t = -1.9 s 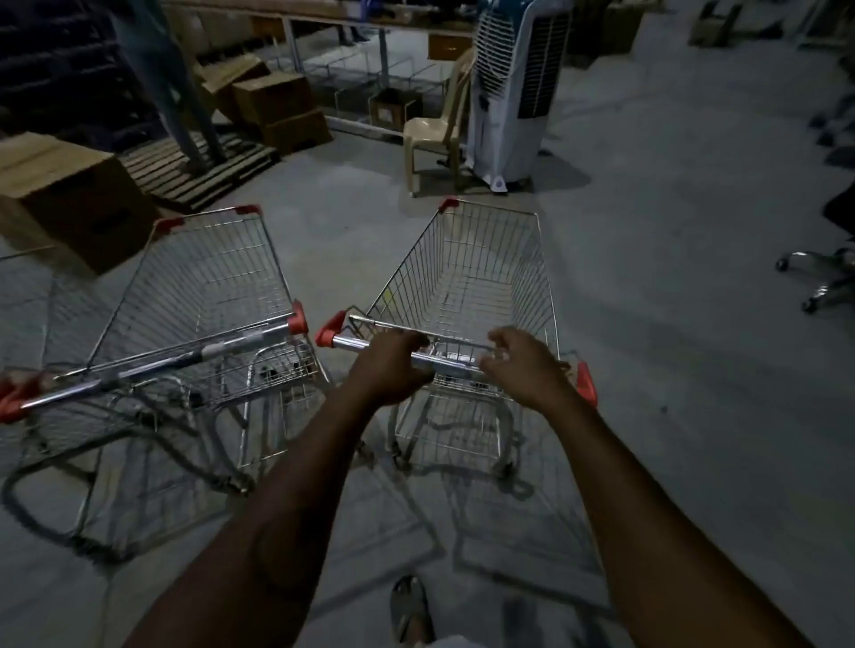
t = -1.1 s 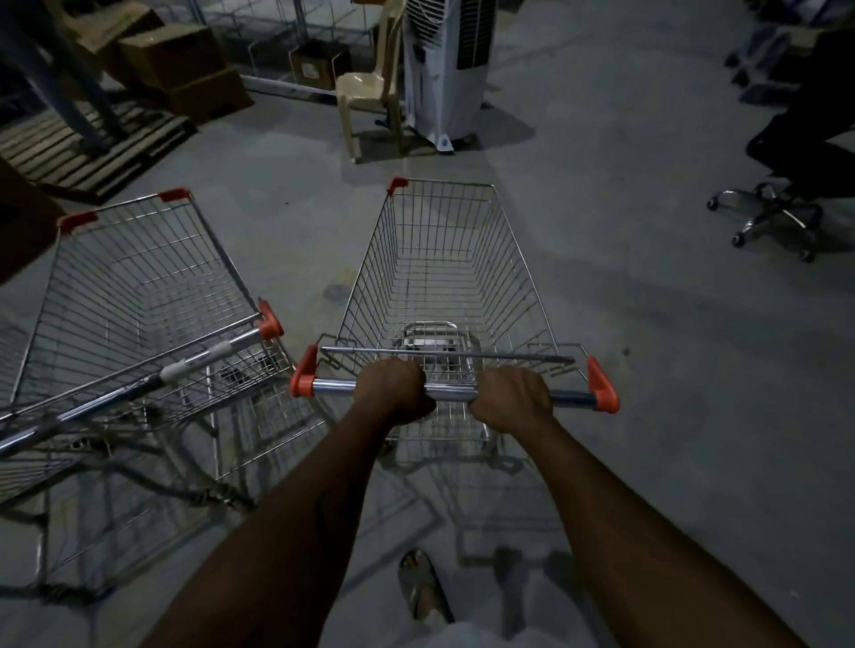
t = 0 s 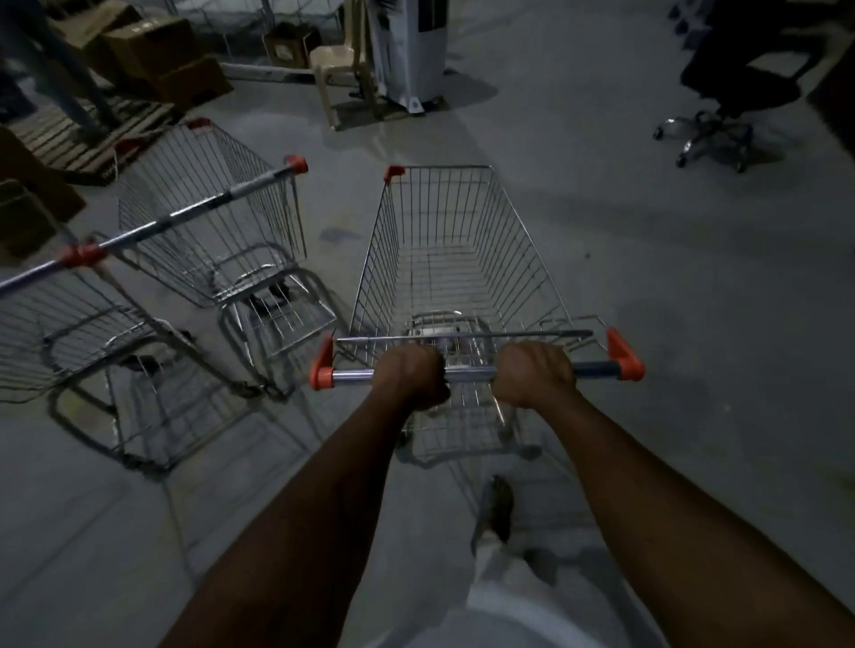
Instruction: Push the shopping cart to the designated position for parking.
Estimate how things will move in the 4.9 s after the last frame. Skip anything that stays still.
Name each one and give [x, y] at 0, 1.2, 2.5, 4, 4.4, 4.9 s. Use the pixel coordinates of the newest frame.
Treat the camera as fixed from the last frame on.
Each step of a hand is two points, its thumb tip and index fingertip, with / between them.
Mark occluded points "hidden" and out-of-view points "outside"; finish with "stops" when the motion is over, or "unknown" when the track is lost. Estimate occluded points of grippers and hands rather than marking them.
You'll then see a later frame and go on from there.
wire shopping cart with red trim: [444, 274] outside hidden hidden hidden hidden
left hand: [436, 394]/[428, 384] outside unknown
right hand: [504, 392]/[511, 388] outside unknown

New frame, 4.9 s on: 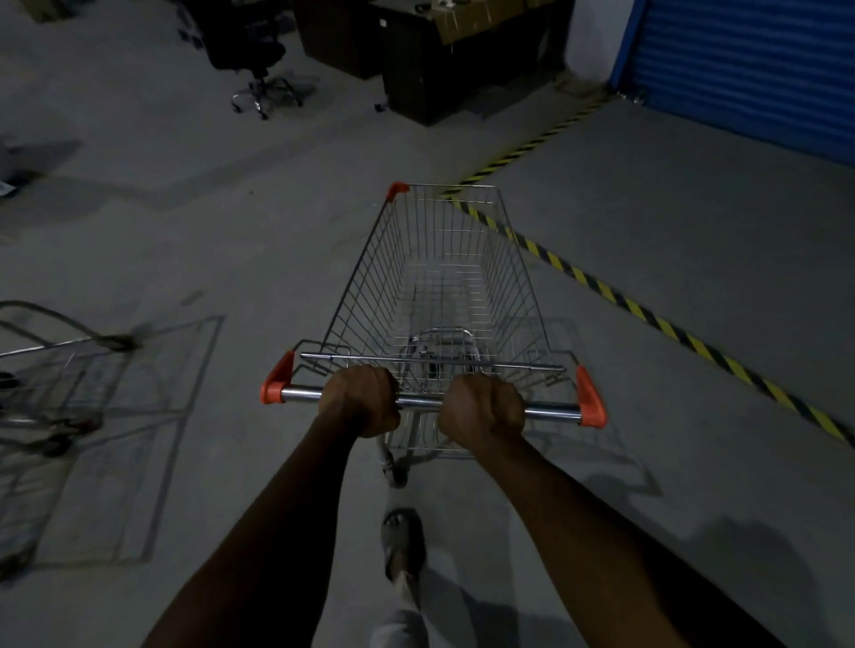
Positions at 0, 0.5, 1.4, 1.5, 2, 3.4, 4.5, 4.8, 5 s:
wire shopping cart with red trim: [441, 294] [451, 240] [487, 156] [499, 151] [539, 128] [604, 96] [580, 106] stops
left hand: [392, 409]/[383, 400] [365, 281]/[358, 270] [406, 120]/[403, 102] [415, 107]/[411, 94] [457, 74]/[456, 72] [540, 27]/[539, 27] outside outside outside
right hand: [456, 412]/[459, 409] [413, 268]/[416, 270] [435, 122]/[438, 125] [442, 108]/[444, 112] [480, 74]/[482, 80] [555, 29]/[563, 33] outside outside outside

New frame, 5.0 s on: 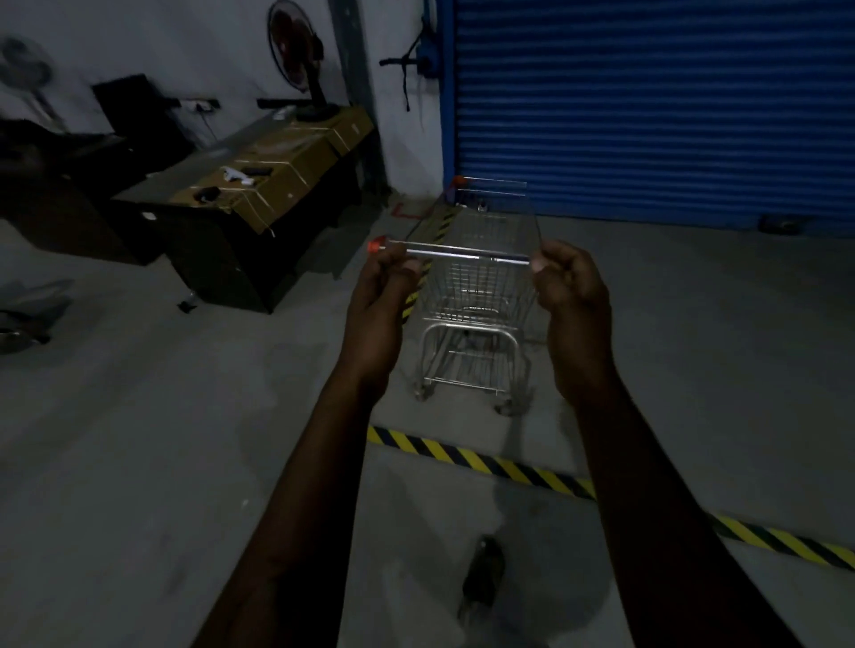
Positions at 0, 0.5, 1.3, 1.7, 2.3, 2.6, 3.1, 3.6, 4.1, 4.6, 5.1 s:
left hand: [410, 268]/[414, 253] outside unknown
right hand: [535, 263]/[539, 245] outside unknown

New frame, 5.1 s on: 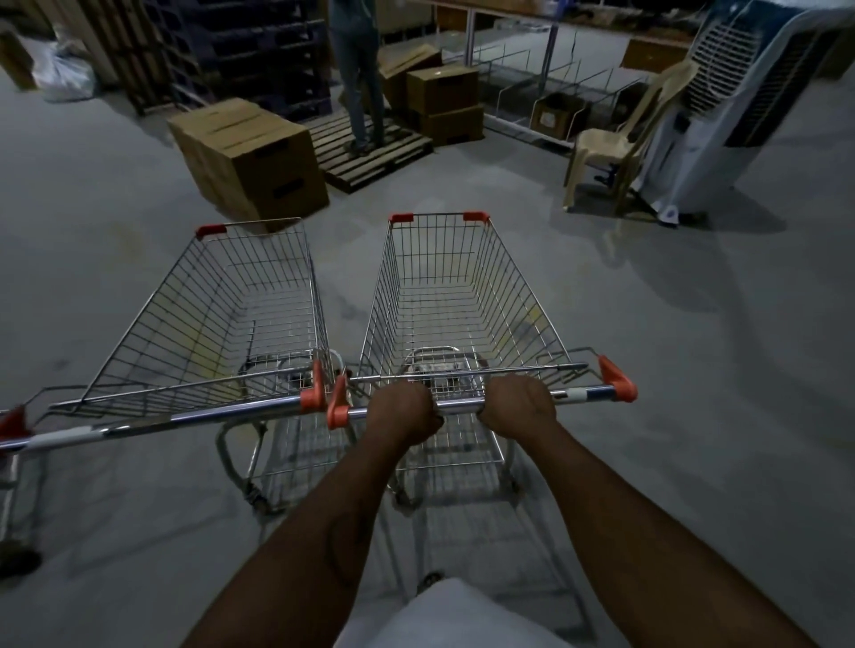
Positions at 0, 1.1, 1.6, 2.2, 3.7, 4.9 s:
wire shopping cart with red trim: [441, 314] [468, 497] outside outside hidden hidden
left hand: [436, 418]/[419, 412] outside outside unknown
right hand: [489, 413]/[498, 405] outside outside unknown

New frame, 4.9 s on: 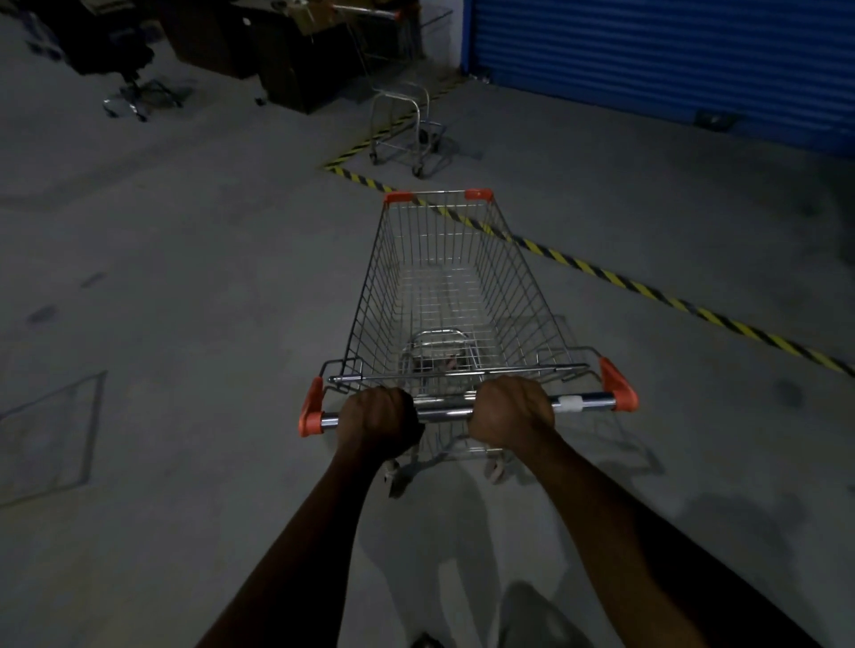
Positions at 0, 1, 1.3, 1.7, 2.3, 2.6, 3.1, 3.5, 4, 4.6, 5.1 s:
wire shopping cart with red trim: [444, 301] [464, 201] [466, 173] [467, 141] [468, 109] [469, 93] [483, 74] [498, 62] stops
left hand: [409, 422]/[389, 420] [428, 237]/[416, 224] [429, 176]/[417, 173] [429, 133]/[417, 134] [426, 86]/[417, 87] [422, 72]/[413, 74] [429, 44]/[423, 46] [444, 33]/[441, 33] [457, 26]/[452, 26] [450, 25]/[447, 27] [444, 22]/[443, 22]
right hand: [481, 419]/[490, 416] [475, 216]/[478, 216] [469, 171]/[472, 172] [461, 126]/[465, 127] [450, 82]/[454, 85] [444, 65]/[449, 65] [446, 42]/[452, 44] [460, 29]/[466, 32] [473, 21]/[477, 22] [465, 21]/[469, 24] [453, 17]/[460, 22]

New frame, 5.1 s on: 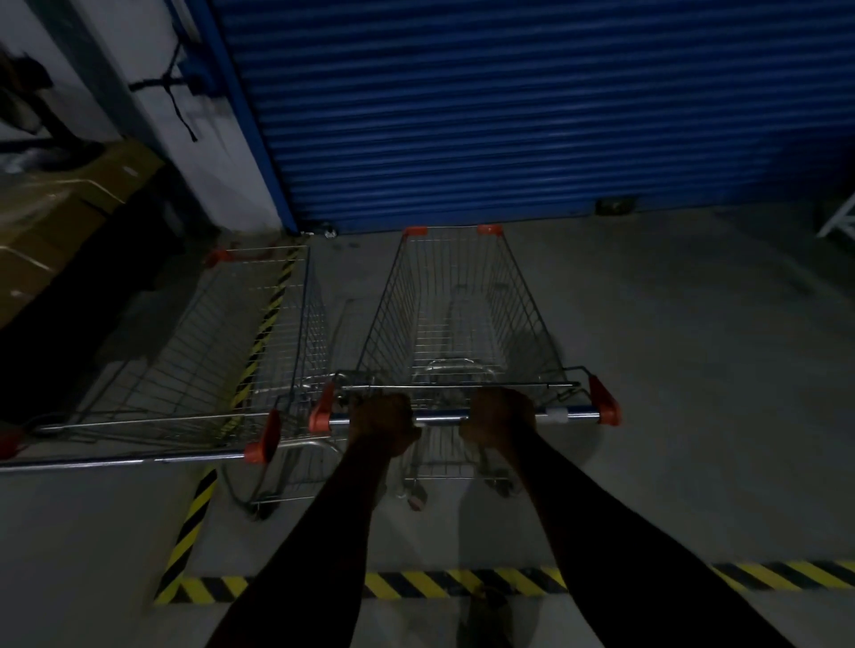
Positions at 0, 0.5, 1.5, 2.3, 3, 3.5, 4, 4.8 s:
wire shopping cart with red trim: [457, 323] [442, 349] [442, 349] [442, 349] [442, 349] hidden hidden hidden
left hand: [424, 431]/[405, 414] [434, 384]/[421, 362] unknown
right hand: [461, 429]/[474, 419] [486, 394]/[512, 360] unknown

